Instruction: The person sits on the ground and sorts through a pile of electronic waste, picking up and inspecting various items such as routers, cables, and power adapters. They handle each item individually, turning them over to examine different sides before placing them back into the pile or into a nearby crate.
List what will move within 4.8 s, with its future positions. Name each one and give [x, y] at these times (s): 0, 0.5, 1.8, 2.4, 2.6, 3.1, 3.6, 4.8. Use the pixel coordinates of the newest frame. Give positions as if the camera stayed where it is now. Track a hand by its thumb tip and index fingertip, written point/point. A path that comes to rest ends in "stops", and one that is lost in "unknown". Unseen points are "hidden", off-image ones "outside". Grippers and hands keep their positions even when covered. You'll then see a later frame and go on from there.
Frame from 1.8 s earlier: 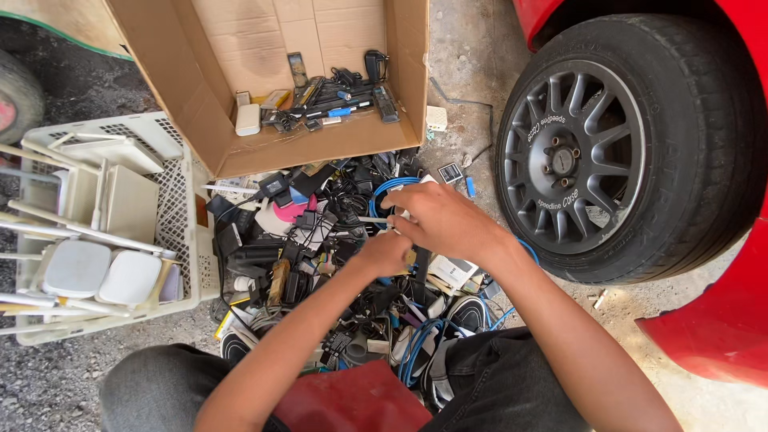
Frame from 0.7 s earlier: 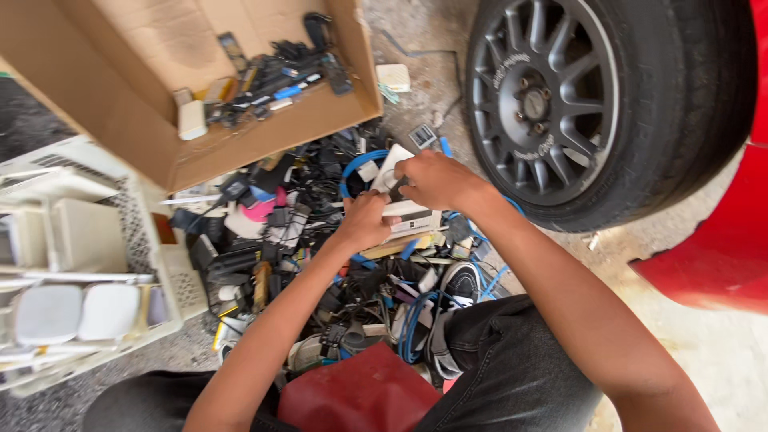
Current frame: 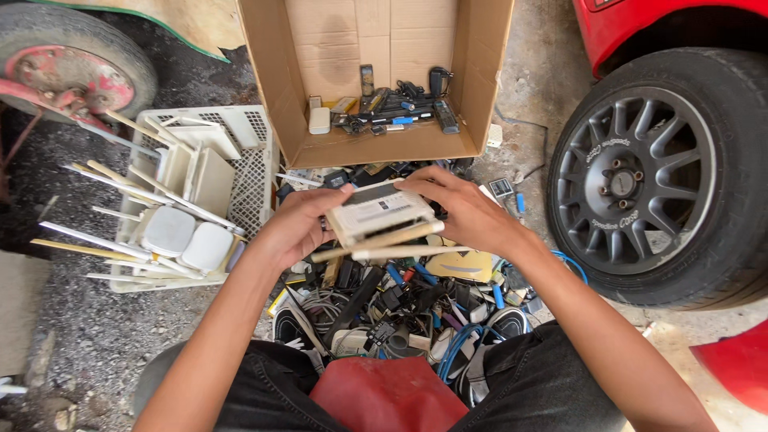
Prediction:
yellowed Tenda router with two antennas: [379, 214] [374, 172] [388, 148] [375, 141] [376, 141] [373, 144] [386, 146] [361, 189]
left hand: [355, 186]/[359, 199] [334, 185]/[365, 211] [367, 186]/[376, 194] [332, 170]/[349, 177] [334, 170]/[353, 177] [342, 167]/[358, 170] [351, 195]/[361, 197] [361, 190]/[379, 199]
right hand: [415, 230]/[398, 182] [427, 218]/[430, 224] [427, 178]/[414, 191] [417, 203]/[411, 191] [416, 205]/[410, 188] [423, 190]/[418, 174] [428, 182]/[413, 186] [412, 230]/[394, 188]

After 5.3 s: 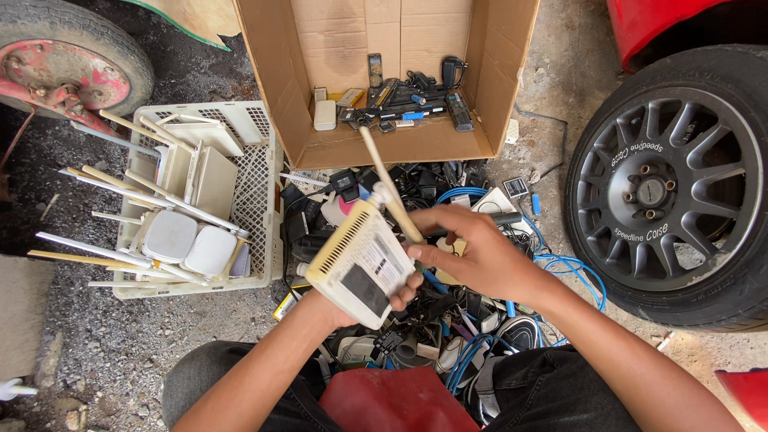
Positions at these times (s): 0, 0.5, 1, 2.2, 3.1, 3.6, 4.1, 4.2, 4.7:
yellowed Tenda router with two antennas: [362, 264] [376, 211] [366, 228] [337, 207] [326, 202] [327, 220] [367, 244] [392, 227] [405, 237]
left hand: [362, 215]/[423, 236] [350, 190]/[376, 192] [382, 207]/[373, 201] [335, 178]/[336, 188] [317, 170]/[313, 170] [336, 186]/[343, 191] [367, 191]/[405, 221] [341, 172]/[388, 201] [372, 220]/[376, 205]
right hand: [417, 244]/[402, 205] [434, 223]/[431, 212] [440, 209]/[419, 199] [454, 205]/[444, 191] [488, 177]/[488, 172] [501, 162]/[513, 121] [451, 188]/[436, 192] [453, 184]/[445, 197] [451, 187]/[448, 197]

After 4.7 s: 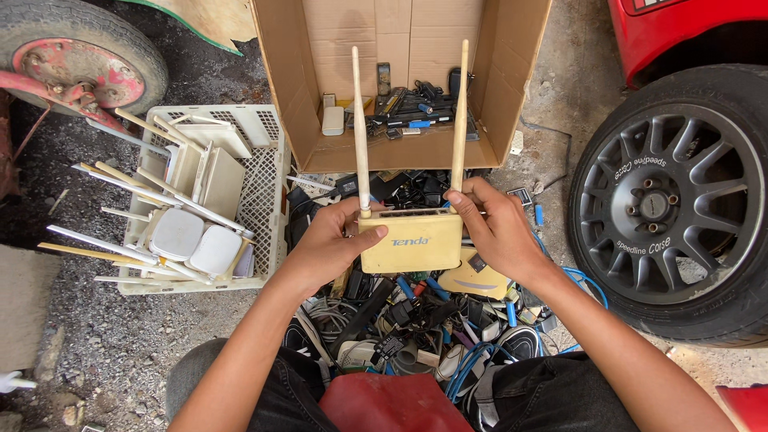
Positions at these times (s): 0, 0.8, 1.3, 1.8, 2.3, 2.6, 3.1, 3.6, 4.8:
yellowed Tenda router with two antennas: [410, 242] [308, 217] [234, 247] [249, 264] [248, 265] [243, 258] [259, 256] stops
left hand: [379, 225]/[383, 211] [269, 209]/[263, 197] [214, 261]/[204, 255] [244, 276]/[235, 272] [221, 278]/[196, 269] [222, 281]/[203, 275] [357, 252]/[353, 234] [461, 284]/[467, 262] [436, 284]/[433, 275]
right hand: [457, 194]/[454, 204] [346, 188]/[341, 150] [227, 226]/[225, 195] [235, 247]/[237, 223] [242, 246]/[238, 223] [245, 239]/[235, 227] [381, 256]/[364, 250] [501, 248]/[491, 245] [524, 231]/[533, 236]

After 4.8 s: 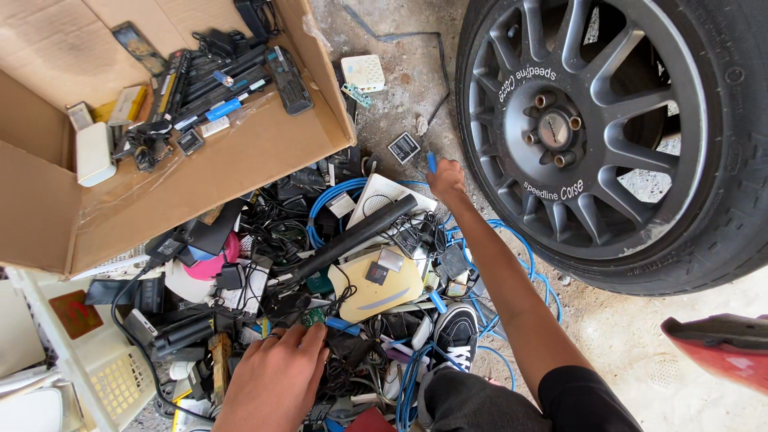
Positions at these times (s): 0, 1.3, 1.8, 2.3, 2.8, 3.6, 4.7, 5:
blue cylindrical battery cell: [432, 162] outside outside outside outside outside outside outside
left hand: [323, 353]/[316, 339] outside outside outside outside outside outside outside
right hand: [426, 173]/[438, 174] outside outside outside outside outside outside outside

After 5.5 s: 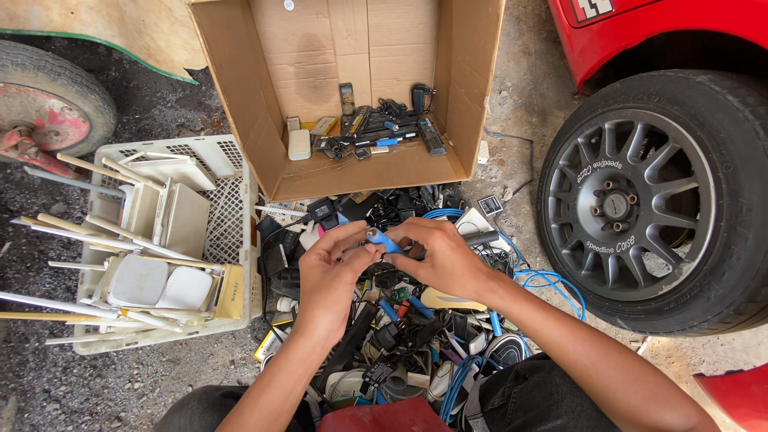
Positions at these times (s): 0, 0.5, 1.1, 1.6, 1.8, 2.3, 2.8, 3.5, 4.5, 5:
blue cylindrical battery cell: [384, 242] [381, 229] [417, 190] [448, 145] [446, 141] [440, 130] stops
left hand: [372, 252]/[366, 226] [381, 222]/[365, 210] [388, 222]/[387, 206] [400, 220]/[404, 216] [396, 218]/[399, 213] [392, 217]/[397, 213] [418, 234]/[421, 227] [437, 267]/[445, 259] [384, 294]/[387, 275] [400, 266]/[403, 258]
right hand: [392, 256]/[379, 235] [390, 246]/[377, 215] [421, 207]/[422, 197] [454, 165]/[449, 160] [445, 153]/[441, 147] [441, 158]/[439, 154] [453, 240]/[455, 242] [496, 209]/[491, 211] [471, 165]/[474, 145] [474, 178]/[477, 156]

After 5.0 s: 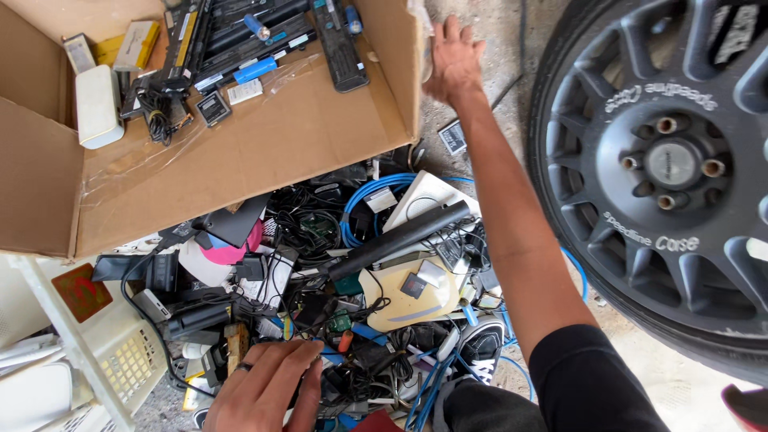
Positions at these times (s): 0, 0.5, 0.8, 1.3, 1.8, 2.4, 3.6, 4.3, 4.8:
small white Wi-Fi extender with antennas: [432, 66] [450, 91] [499, 139] [564, 321] hidden hidden hidden hidden hidden
small green circuit board: hidden hidden hidden hidden [290, 328] outside [275, 273] hidden hidden
left hand: [318, 365]/[321, 347] [370, 333]/[375, 319] [420, 276]/[424, 264] [503, 232]/[442, 203] outside/[239, 404] outside [276, 348]/[263, 301] [220, 426]/[271, 351] outside
right hand: [435, 84]/[437, 39] [418, 118]/[451, 49] [446, 145]/[494, 71] [459, 233]/[497, 168] outside outside outside/[315, 416] outside outside

